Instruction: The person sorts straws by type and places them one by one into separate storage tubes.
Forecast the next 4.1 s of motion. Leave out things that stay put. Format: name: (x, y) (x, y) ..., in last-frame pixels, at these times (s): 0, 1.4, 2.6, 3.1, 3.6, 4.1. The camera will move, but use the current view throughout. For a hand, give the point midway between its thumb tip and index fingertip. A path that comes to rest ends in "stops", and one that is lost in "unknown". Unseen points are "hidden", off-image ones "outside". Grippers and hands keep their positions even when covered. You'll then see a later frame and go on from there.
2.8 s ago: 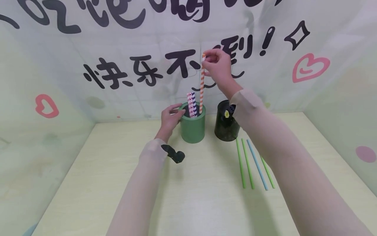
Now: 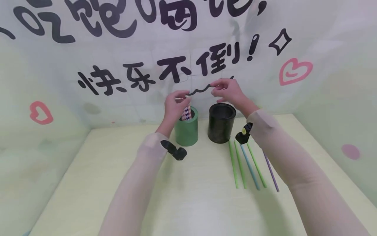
left hand: (185, 95) (210, 108) stops
right hand: (207, 90) (268, 123) (281, 142) (277, 143) stops

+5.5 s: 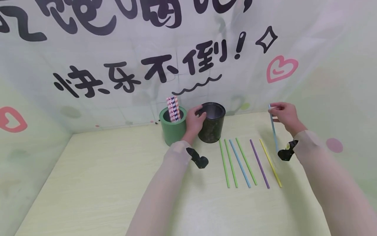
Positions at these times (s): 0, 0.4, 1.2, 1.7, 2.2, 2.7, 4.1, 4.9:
blue straw: (274, 131) (258, 117) (225, 90) (216, 94) (212, 105) (207, 107) stops
right hand: (263, 108) (248, 92) (222, 63) (212, 72) (206, 91) (201, 98) (211, 97) (242, 113)

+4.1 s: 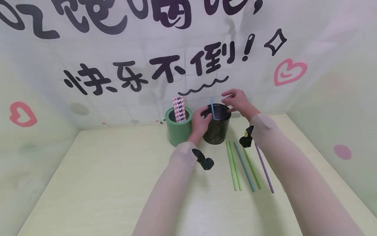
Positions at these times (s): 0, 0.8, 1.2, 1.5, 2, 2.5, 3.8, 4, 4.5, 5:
yellow straw: (283, 169) (283, 169) (283, 169) (283, 169) (279, 168) (297, 177) (300, 152) (301, 148) (297, 135) (264, 110)
right hand: (218, 98) (248, 115) (262, 135) (263, 142) (261, 145) (261, 146) (265, 133) (263, 127) (250, 109) (235, 86)

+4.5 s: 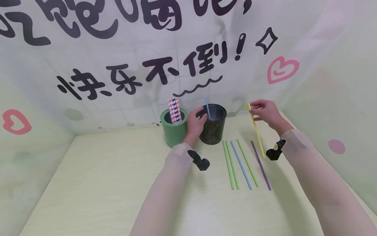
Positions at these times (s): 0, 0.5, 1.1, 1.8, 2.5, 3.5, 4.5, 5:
yellow straw: (257, 131) (239, 109) (222, 86) (216, 100) (212, 107) stops
right hand: (244, 108) (228, 86) (215, 63) (209, 86) (205, 100) (204, 100) (225, 105) (236, 117)

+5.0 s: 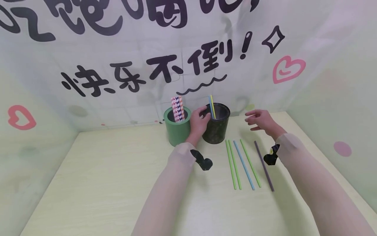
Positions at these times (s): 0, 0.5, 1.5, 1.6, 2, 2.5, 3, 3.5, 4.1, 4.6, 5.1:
purple straw: (264, 166) (264, 166) (261, 166) (260, 166) (268, 164) (267, 164) (266, 158) (261, 136) (246, 114) (234, 92) (223, 87)
right hand: (240, 117) (250, 132) (251, 142) (251, 142) (251, 142) (252, 141) (253, 134) (249, 111) (235, 87) (227, 65) (217, 62)

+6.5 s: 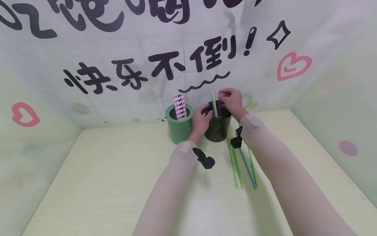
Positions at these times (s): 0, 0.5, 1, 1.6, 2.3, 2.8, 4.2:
right hand: (213, 94) (212, 94) (212, 94) (227, 99) (241, 127) (244, 137) (244, 140)

